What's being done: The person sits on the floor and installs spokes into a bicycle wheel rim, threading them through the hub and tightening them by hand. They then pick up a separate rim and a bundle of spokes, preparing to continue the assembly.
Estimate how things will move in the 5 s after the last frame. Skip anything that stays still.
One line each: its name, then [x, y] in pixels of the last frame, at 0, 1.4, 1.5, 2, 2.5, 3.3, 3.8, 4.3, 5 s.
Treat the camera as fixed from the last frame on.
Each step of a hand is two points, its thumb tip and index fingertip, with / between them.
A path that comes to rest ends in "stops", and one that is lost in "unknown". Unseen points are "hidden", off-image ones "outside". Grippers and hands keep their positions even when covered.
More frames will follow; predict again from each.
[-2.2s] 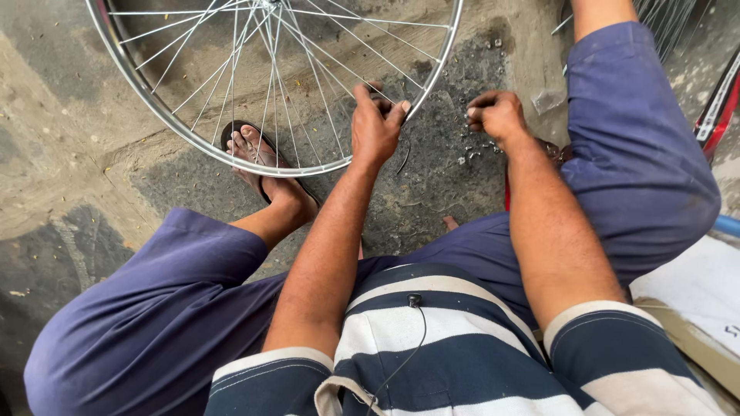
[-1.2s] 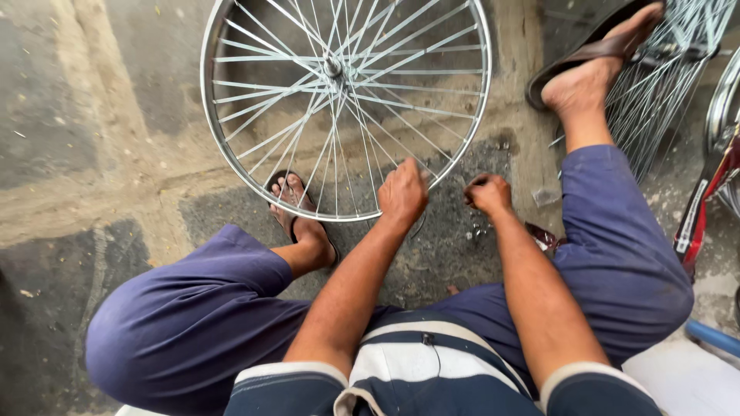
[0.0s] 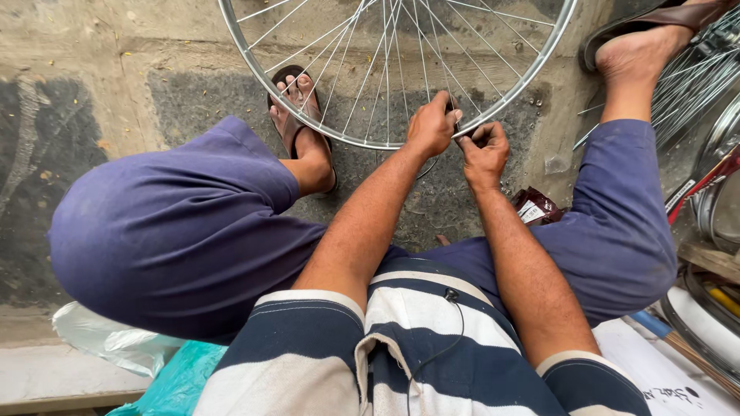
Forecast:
spoked silver bicycle wheel: [395, 9] outside outside outside outside outside outside outside outside
right hand: [460, 134]/[476, 137] [460, 128]/[462, 124] [461, 128]/[463, 123] [460, 129]/[461, 125] [457, 131]/[461, 133] stops

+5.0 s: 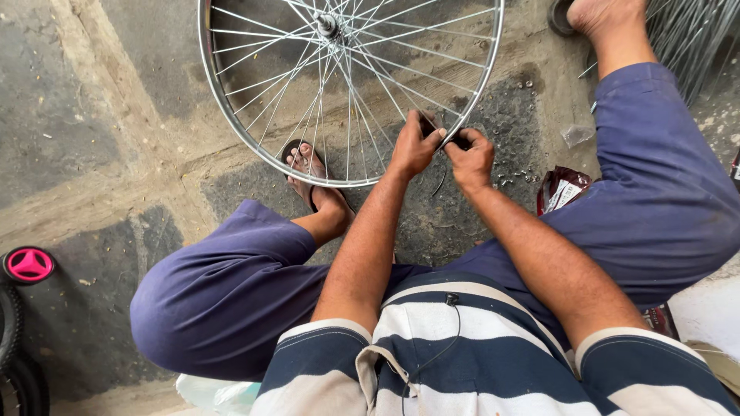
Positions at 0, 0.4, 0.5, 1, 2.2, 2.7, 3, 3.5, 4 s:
spoked silver bicycle wheel: [336, 34] [336, 32] [335, 30] [326, 38] outside hidden hidden hidden hidden
left hand: [443, 131]/[429, 118] [447, 129]/[431, 118] [445, 129]/[428, 118] [445, 131]/[426, 118] outside [286, 76]/[264, 13] [350, 107]/[340, 39] [341, 120]/[334, 63] [336, 134]/[328, 83]
right hand: [444, 141]/[448, 138] [444, 142]/[450, 137] [444, 144]/[450, 136] [458, 135]/[464, 124] outside [595, 48]/[613, 19] [645, 144]/[664, 120] outside [572, 194]/[576, 191]

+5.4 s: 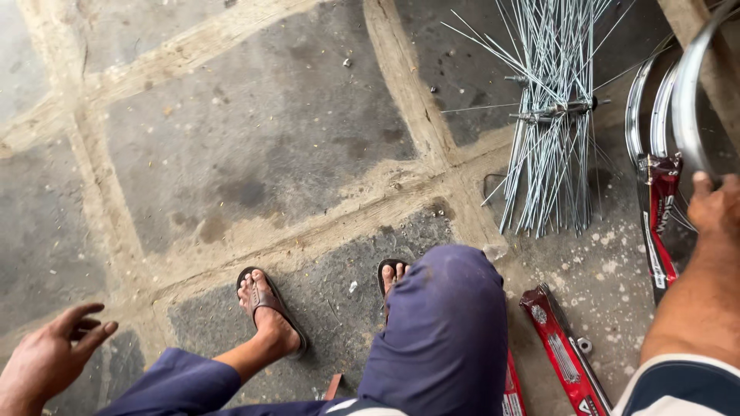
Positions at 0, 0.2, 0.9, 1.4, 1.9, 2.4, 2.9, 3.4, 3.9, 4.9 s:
bare chrome wheel rim: hidden [705, 91] outside [182, 213] [46, 347] [70, 322] [42, 331] [85, 280] [279, 234] [273, 215]
left hand: [112, 324]/[94, 307] [113, 304]/[92, 284] [239, 312]/[231, 272] [271, 346]/[232, 277] [117, 337]/[139, 311] [114, 348]/[120, 317] [141, 325]/[144, 302] [142, 274]/[156, 272] [352, 310]/[344, 308] [323, 329]/[316, 314]

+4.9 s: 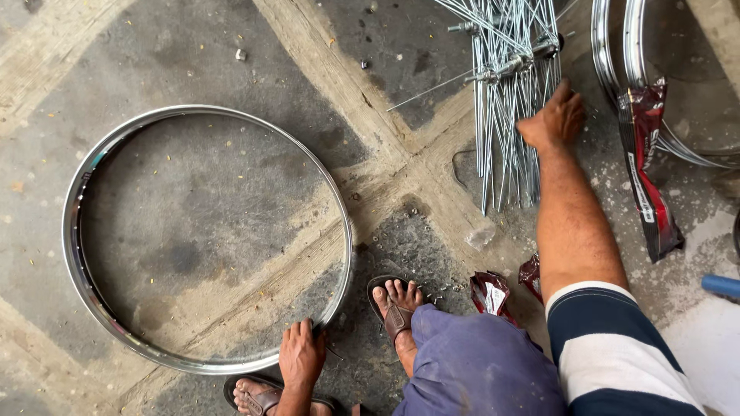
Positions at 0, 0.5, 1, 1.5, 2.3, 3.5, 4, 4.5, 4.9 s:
bare chrome wheel rim: [208, 239] [203, 244] [217, 396] stops
wheel hub with loose spokes: [518, 64] [522, 58] outside outside outside outside outside [235, 407] [233, 395]
left hand: [323, 335]/[308, 323] [318, 333]/[298, 324] [301, 331]/[283, 324] unknown
right hand: [523, 126]/[573, 85] [550, 124]/[586, 108] [698, 18]/outside unknown

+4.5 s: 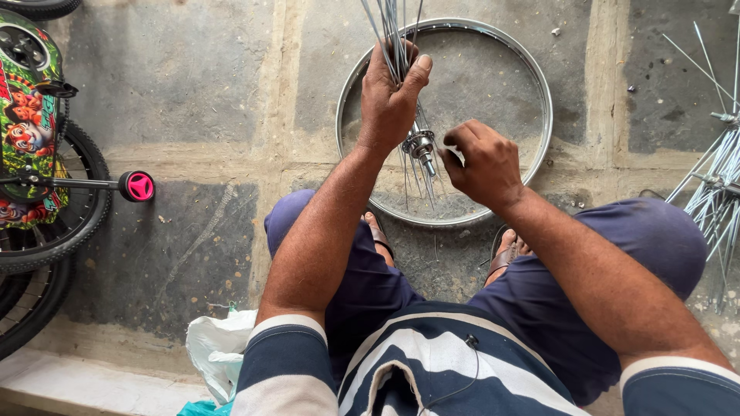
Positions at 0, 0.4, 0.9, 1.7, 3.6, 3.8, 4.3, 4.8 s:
wheel hub with loose spokes: [420, 144] [419, 142] [422, 170] [449, 124] hidden hidden hidden hidden
left hand: [424, 60]/[415, 58] [421, 59]/[411, 61] [478, 115]/[464, 84] [444, 9]/[440, 9] [258, 356]/[248, 360] [304, 383]/[294, 379] outside outside
right hand: [437, 150]/[448, 146] [448, 148]/[456, 153] [465, 108]/[513, 83] [495, 121]/[426, 136] unknown

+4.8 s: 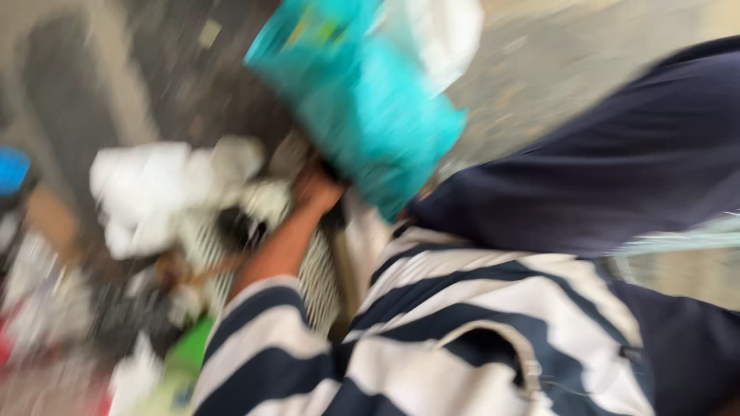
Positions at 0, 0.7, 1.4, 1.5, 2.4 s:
black smartphone: [333, 173] [565, 104] outside outside outside
left hand: [348, 183]/[320, 160] [533, 117]/[480, 28] outside outside outside

